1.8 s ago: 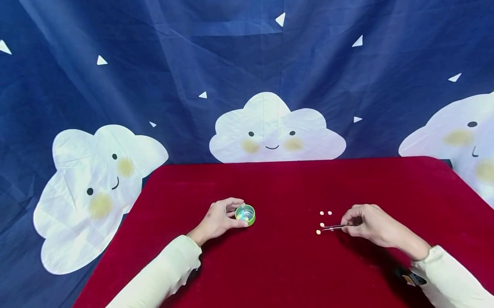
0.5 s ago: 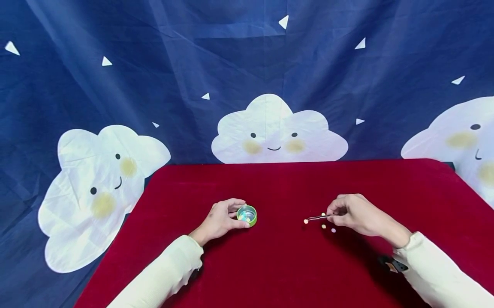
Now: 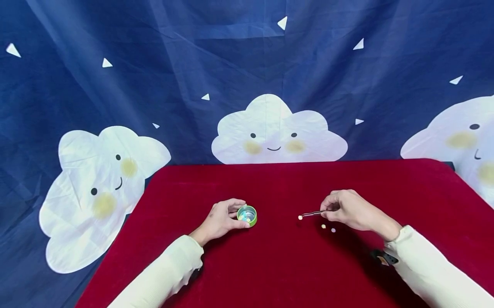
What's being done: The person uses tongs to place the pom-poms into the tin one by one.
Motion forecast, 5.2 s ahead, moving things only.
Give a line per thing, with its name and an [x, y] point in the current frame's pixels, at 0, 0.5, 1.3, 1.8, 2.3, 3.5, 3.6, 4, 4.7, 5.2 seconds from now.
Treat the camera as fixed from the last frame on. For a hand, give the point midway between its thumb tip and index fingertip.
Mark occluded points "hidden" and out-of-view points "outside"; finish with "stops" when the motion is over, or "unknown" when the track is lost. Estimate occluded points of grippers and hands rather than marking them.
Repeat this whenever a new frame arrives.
metal tweezers: [317, 212] [312, 210] [309, 210] [304, 208] [290, 206] [267, 211] [267, 211] [275, 209] [294, 207] [310, 204]
pale yellow pom-pom: [300, 217] [296, 215] [291, 214] [287, 212] [273, 212] [251, 216] [250, 217] hidden hidden hidden
right hand: [323, 217] [318, 214] [314, 214] [309, 212] [296, 211] [273, 213] [274, 213] [279, 213] [298, 211] [314, 208]

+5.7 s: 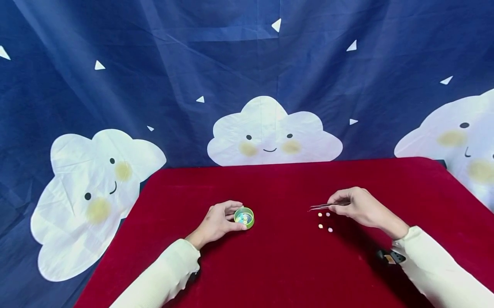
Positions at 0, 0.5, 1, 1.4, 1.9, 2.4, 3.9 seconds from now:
metal tweezers: [325, 205] [334, 207] [337, 209] [336, 208] [328, 205] [314, 201] [270, 203]
pale yellow pom-pom: [320, 215] [320, 215] [320, 215] [320, 213] [312, 210] [299, 207] [255, 210]
right hand: [330, 210] [340, 212] [343, 213] [341, 212] [332, 208] [318, 204] [273, 205]

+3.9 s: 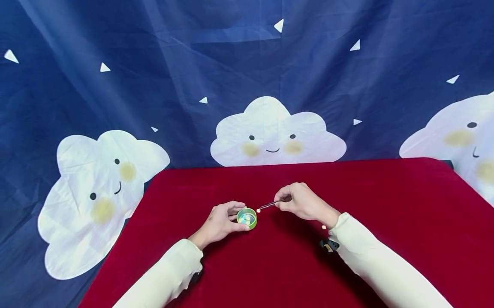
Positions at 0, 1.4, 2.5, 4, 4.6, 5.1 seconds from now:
metal tweezers: [272, 204] [293, 205] [338, 214] [317, 206] [296, 201] [284, 200]
pale yellow pom-pom: [323, 227] [323, 227] [323, 227] [302, 212] [282, 207] [269, 207]
right hand: [276, 206] [298, 208] [343, 218] [322, 210] [301, 204] [289, 203]

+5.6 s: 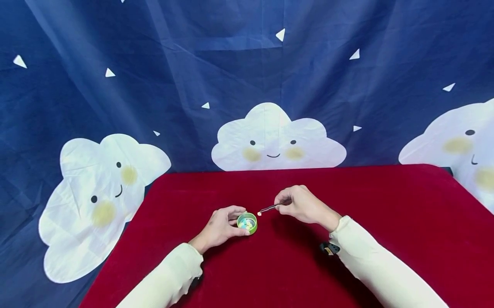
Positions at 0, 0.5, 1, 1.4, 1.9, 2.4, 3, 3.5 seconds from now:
metal tweezers: [273, 206] [266, 212] [268, 214] [284, 211] [311, 209] [329, 210] [347, 215] [348, 215]
right hand: [276, 209] [269, 214] [273, 216] [288, 213] [316, 213] [333, 216] [352, 220] [352, 220]

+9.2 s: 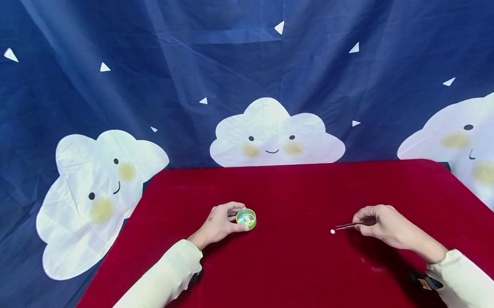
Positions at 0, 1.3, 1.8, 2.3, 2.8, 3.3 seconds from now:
metal tweezers: [350, 225] [307, 203] [281, 200] [264, 208] [266, 211] [277, 205]
pale pink pom-pom: [333, 231] [290, 209] [265, 207] [249, 215] hidden hidden
right hand: [357, 230] [311, 206] [285, 204] [269, 209] [270, 213] [281, 210]

